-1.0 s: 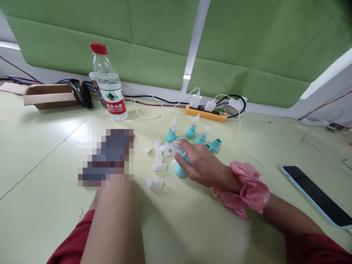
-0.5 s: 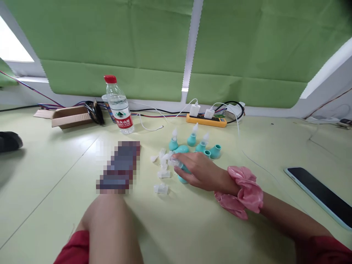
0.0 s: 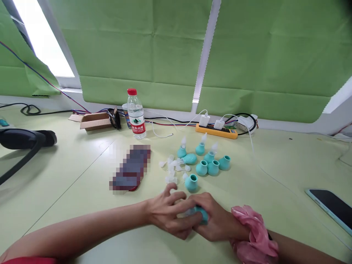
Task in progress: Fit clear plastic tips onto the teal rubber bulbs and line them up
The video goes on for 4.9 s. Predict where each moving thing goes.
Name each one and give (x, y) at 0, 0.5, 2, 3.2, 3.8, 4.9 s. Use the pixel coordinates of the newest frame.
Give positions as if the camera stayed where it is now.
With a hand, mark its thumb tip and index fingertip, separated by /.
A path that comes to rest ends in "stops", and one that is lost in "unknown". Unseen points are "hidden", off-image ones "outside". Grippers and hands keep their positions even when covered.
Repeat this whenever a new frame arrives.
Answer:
teal rubber bulb with clear tip: (200, 215) (194, 209) (194, 172) stops
open teal rubber bulb: (191, 183) (191, 183) (192, 203) (202, 195) hidden hidden
teal rubber bulb with clear tip: (189, 158) (189, 158) (189, 158) (188, 189) (200, 193) (200, 189)
left hand: (193, 224)/(198, 213) (191, 216)/(189, 217) (175, 165)/(174, 160) (184, 166)/(186, 166) (184, 172)/(185, 169) (180, 173)/(186, 169)
right hand: (192, 219)/(182, 210) (189, 217)/(193, 220) (187, 205)/(187, 200) (198, 206)/(196, 184) (196, 195)/(192, 180) (193, 191)/(194, 176)

